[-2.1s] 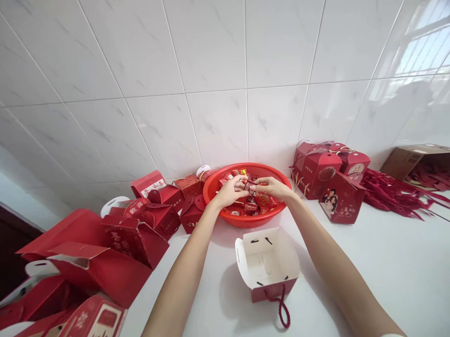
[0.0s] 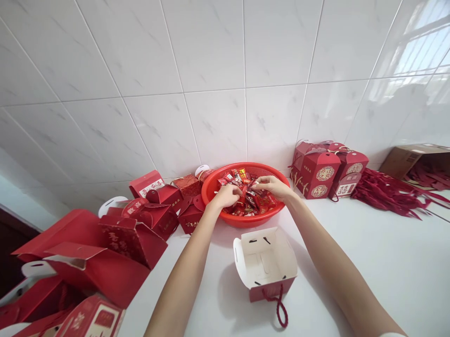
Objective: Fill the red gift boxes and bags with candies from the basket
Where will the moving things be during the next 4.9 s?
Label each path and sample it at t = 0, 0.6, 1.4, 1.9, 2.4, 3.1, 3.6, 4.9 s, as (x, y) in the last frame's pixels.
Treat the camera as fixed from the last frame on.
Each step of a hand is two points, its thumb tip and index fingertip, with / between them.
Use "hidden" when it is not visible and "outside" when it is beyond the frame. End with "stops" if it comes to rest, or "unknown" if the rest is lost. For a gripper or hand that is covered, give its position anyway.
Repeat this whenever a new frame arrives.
small bunch of red wrapped candies: (253, 186) (255, 186) (253, 186) (257, 183) (257, 183) (258, 181) (258, 180) (260, 177)
left hand: (236, 200)/(244, 197) (238, 218)/(238, 216) (242, 183)/(242, 178) (231, 208)/(237, 206) (231, 215)/(236, 212) (241, 215)/(257, 206) (249, 216)/(266, 211) (251, 196)/(254, 196)
right hand: (251, 188)/(255, 188) (251, 185)/(255, 186) (251, 188)/(254, 188) (254, 186)/(258, 184) (253, 186)/(258, 185) (254, 182)/(260, 182) stops

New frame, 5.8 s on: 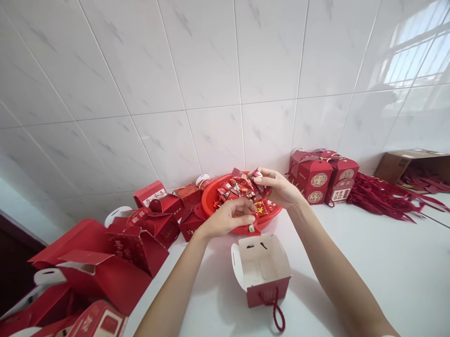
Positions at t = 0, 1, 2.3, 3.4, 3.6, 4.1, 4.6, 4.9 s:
red gift box with white square label and red cord: (264, 271) (253, 257) (254, 267) (259, 269) (291, 249) (313, 208) stops
small bunch of red wrapped candies: (257, 181) (256, 219) hidden hidden hidden hidden hidden hidden
red candy packet: (247, 225) (247, 254) hidden hidden hidden hidden hidden hidden
left hand: (257, 218)/(256, 215) (234, 227)/(240, 229) unknown
right hand: (253, 179)/(255, 180) (253, 229)/(249, 228) (263, 260)/(265, 251) (253, 267)/(256, 249) (293, 239)/(281, 231) (318, 198)/(306, 191) (277, 198)/(270, 186) (234, 213)/(223, 201)

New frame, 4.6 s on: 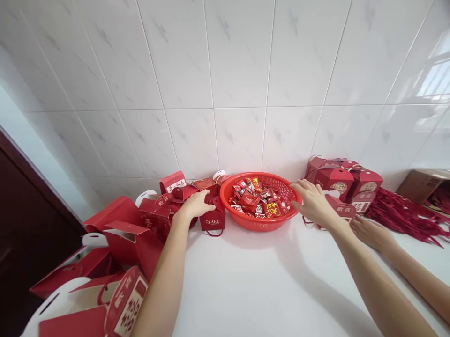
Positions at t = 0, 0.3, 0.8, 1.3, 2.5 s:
red gift box with round gold emblem and red cord: (212, 213) (212, 217) (252, 244) (259, 258) (258, 261)
left hand: (212, 206)/(208, 191) (202, 210)/(208, 197) (230, 216)/(236, 221) (237, 227)/(239, 234) (261, 230)/(249, 237)
right hand: (294, 199)/(287, 188) (254, 208)/(244, 196) (247, 222)/(236, 218) (260, 237)/(247, 244) (274, 233)/(275, 243)

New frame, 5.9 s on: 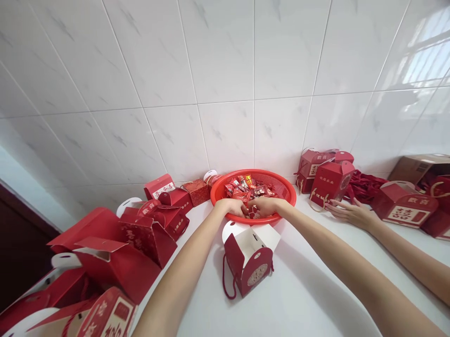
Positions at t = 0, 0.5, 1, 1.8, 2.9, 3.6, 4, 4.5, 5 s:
red and white wrapped candies: hidden hidden hidden (263, 184) (256, 185) (249, 188) (244, 190) (247, 196) (245, 194)
left hand: (240, 223)/(246, 221) (247, 220)/(241, 219) (237, 223)/(247, 221) (248, 225)/(243, 225) (252, 191)/(249, 194) (241, 183)/(245, 184) (241, 184)/(245, 183) (253, 202)/(253, 194) (249, 197)/(248, 188)
right hand: (268, 219)/(257, 211) (259, 201)/(251, 188) (262, 197)/(255, 182) (265, 191)/(260, 181) (256, 191)/(257, 185) (257, 187)/(257, 184) (252, 191)/(252, 182) (251, 194)/(252, 182) (265, 207)/(263, 201)

